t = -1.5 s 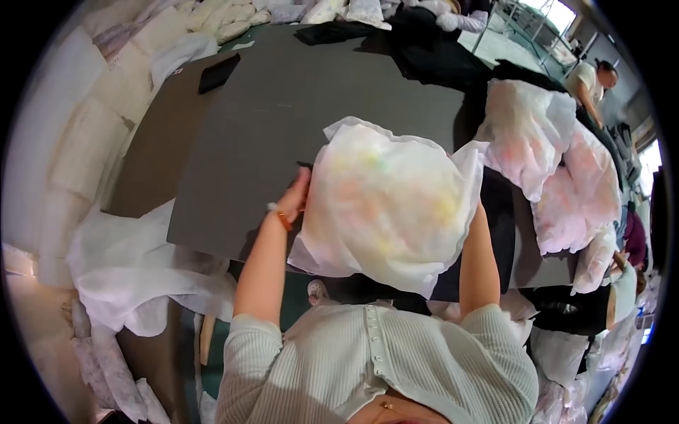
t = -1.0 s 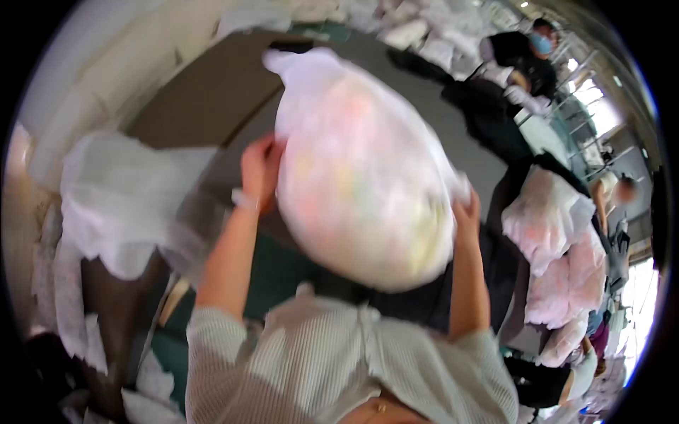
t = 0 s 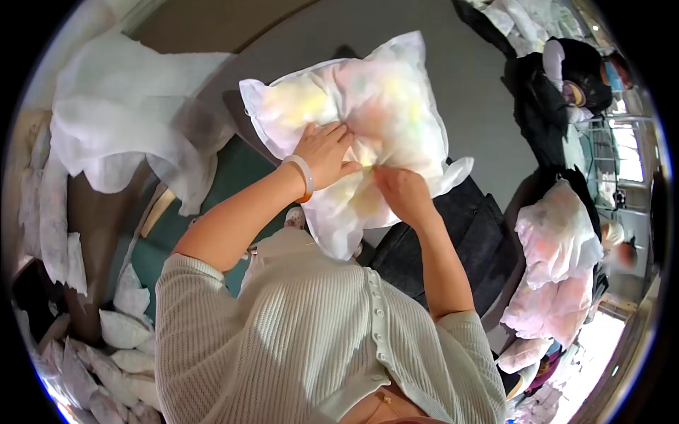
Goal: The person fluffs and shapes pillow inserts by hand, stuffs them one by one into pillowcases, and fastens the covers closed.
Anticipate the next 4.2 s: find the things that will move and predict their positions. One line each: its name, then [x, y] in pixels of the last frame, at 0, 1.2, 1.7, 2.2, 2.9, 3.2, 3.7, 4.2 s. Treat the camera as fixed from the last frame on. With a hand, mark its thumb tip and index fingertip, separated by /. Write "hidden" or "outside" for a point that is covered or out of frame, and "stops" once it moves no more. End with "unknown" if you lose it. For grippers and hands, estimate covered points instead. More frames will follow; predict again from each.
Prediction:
white pillow insert with pastel filling: [359, 140] [356, 150] [329, 161] [358, 160] [368, 161] [357, 162] [358, 160] [366, 170]
left hand: [356, 155]/[349, 134] [338, 179]/[341, 156] [259, 195]/[263, 191] [289, 183]/[295, 175] [312, 173]/[317, 161] [323, 174]/[330, 163] [267, 157]/[283, 138] [345, 149]/[353, 115]
right hand: [375, 177]/[376, 176] [341, 158]/[329, 151] [316, 154]/[307, 135] [307, 175]/[302, 159] [342, 165]/[339, 157] [335, 177]/[311, 159] [320, 162]/[307, 142] [362, 180]/[365, 155]

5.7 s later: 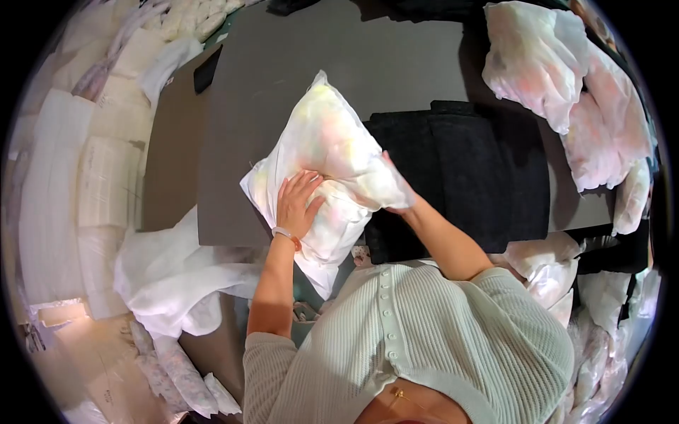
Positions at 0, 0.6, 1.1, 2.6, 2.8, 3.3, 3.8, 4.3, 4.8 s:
white pillow insert with pastel filling: [324, 180] [359, 134] [343, 158] [324, 183] [325, 188] [333, 186] [317, 196] [312, 188] [317, 186]
left hand: [324, 198]/[320, 179] [368, 192]/[358, 154] [366, 200]/[351, 173] [289, 203]/[297, 190] [291, 206]/[304, 192] [307, 202]/[318, 188] [290, 210]/[299, 197] [307, 212]/[291, 191] [359, 169]/[344, 138]
right hand: [378, 157]/[353, 161] [411, 134]/[392, 128] [436, 171]/[430, 166] [302, 205]/[300, 209] [294, 209]/[293, 219] [310, 203]/[316, 193] [290, 208]/[290, 207] [333, 199]/[317, 165] [417, 138]/[422, 127]

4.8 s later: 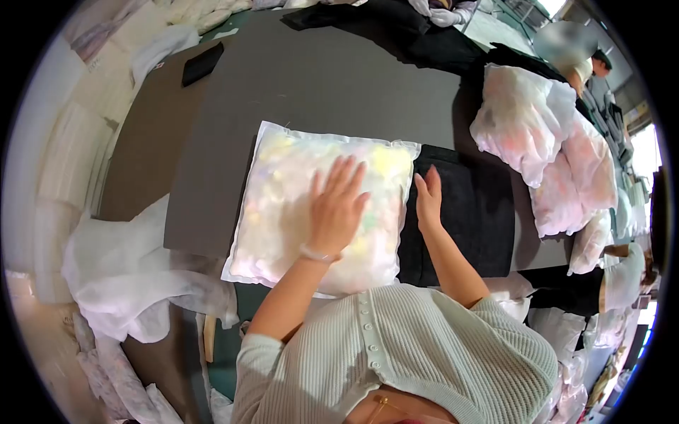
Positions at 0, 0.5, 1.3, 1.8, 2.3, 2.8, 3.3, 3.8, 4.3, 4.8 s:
white pillow insert with pastel filling: [324, 207] [332, 206] [338, 180] [337, 178] [312, 193] [443, 217] [502, 221] [468, 190] [446, 217] [453, 197]
black pillowcase: [458, 217] [458, 217] [458, 217] [458, 217] [458, 217] [458, 217] [458, 217] [428, 227] [427, 220] [449, 232]
left hand: [367, 198]/[360, 166] [379, 210]/[372, 181] [321, 219]/[315, 196] [329, 236]/[342, 216] [322, 228]/[326, 219] [430, 233]/[438, 227] [421, 215]/[427, 208] [420, 218]/[417, 202] [405, 227]/[402, 215] [426, 232]/[428, 205]
right hand: [413, 177]/[418, 168] [394, 207]/[392, 204] [399, 183]/[407, 154] [342, 137]/[342, 122] [295, 188]/[288, 165] [431, 236]/[438, 212] [513, 236]/[513, 225] [479, 200]/[493, 170] [452, 232]/[451, 207] [455, 201]/[449, 187]

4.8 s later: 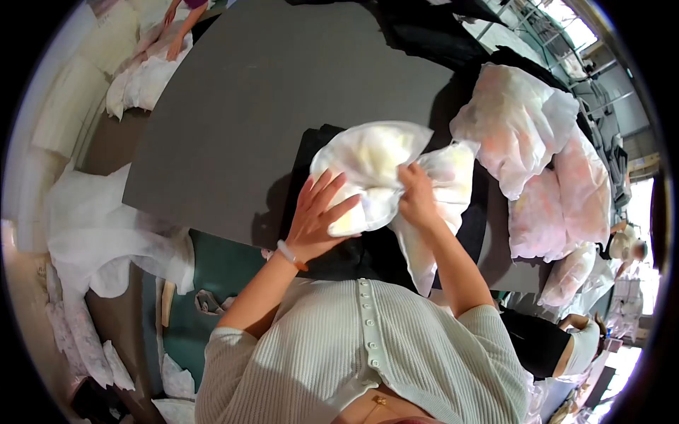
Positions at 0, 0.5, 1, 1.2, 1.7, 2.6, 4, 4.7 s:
white pillow insert with pastel filling: [395, 189] [397, 194] [411, 191] [393, 210] [411, 204] [417, 183] [407, 187] [411, 197]
black pillowcase: [366, 228] [366, 228] [349, 211] [340, 198] [343, 177] [328, 185] [302, 197] [335, 189]
left hand: [353, 224]/[353, 191] [380, 182]/[379, 168] [351, 202]/[340, 202] [334, 184]/[333, 189] [366, 183]/[358, 186] [388, 190]/[381, 194] [372, 192]/[363, 193] [364, 183]/[354, 181]
right hand: [401, 196]/[394, 177] [366, 210]/[390, 167] [415, 200]/[431, 175] [394, 223]/[391, 202] [356, 210]/[355, 201] [349, 191]/[349, 186] [362, 231]/[361, 228] [414, 207]/[407, 194]

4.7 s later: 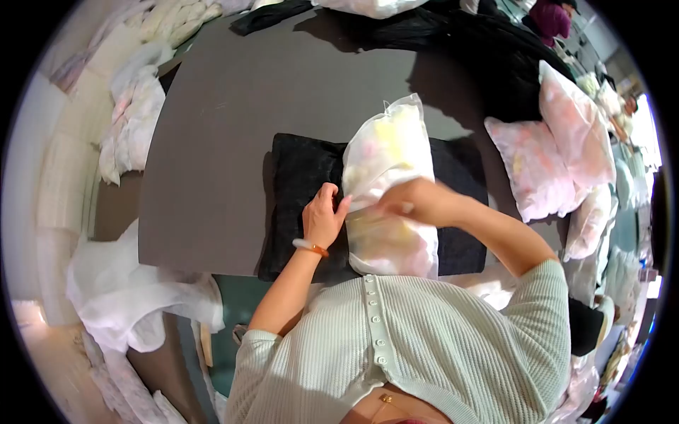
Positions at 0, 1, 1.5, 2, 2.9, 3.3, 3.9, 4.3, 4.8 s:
white pillow insert with pastel filling: [390, 196] [433, 192] [427, 189] [412, 211] [388, 204] [415, 194] [406, 215] stops
black pillowcase: [318, 207] [373, 230] [336, 227] [349, 217] [369, 219] [363, 209] [374, 201] [379, 198] [370, 209]
left hand: [345, 194]/[335, 195] [358, 176]/[366, 151] [347, 174]/[348, 156] [353, 211]/[363, 202] [366, 229]/[375, 225] [390, 204]/[400, 192] [401, 189]/[409, 174] [371, 205]/[374, 200] [387, 186]/[393, 176]
right hand: [395, 205]/[386, 194] [387, 195]/[382, 191] [343, 204]/[346, 196] [388, 188]/[385, 188] [393, 192]/[399, 177] [402, 170]/[405, 171] [409, 205]/[415, 194] [402, 196]/[405, 187] [407, 215]/[414, 204]

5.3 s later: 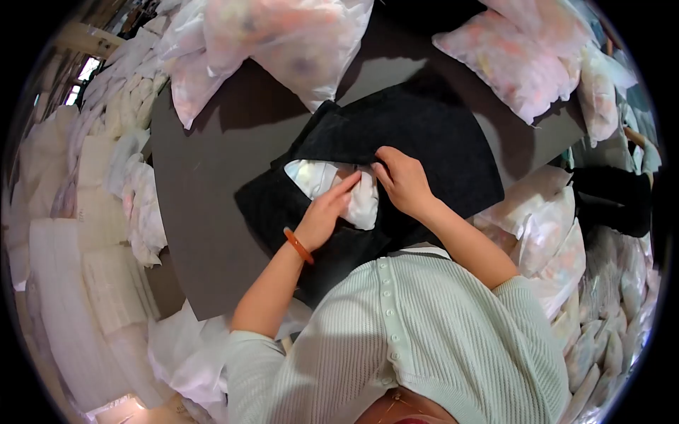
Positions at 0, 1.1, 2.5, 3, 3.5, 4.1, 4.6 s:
white pillow insert with pastel filling: [337, 191] [342, 178] [282, 214] stops
black pillowcase: [329, 201] [358, 184] [326, 207] [325, 205] [327, 207] [327, 204] [312, 204]
left hand: [352, 201]/[362, 179] [385, 214]/[392, 202] [292, 186]/[295, 194] [307, 183]/[315, 191] [301, 190]/[292, 188] [282, 171]/[286, 172] [280, 175]/[280, 177]
right hand: [373, 166]/[379, 161] [366, 183]/[372, 177] [323, 164]/[330, 158] [318, 165]/[321, 174] [321, 171]/[313, 149] [306, 154]/[311, 160] [288, 157]/[293, 164]

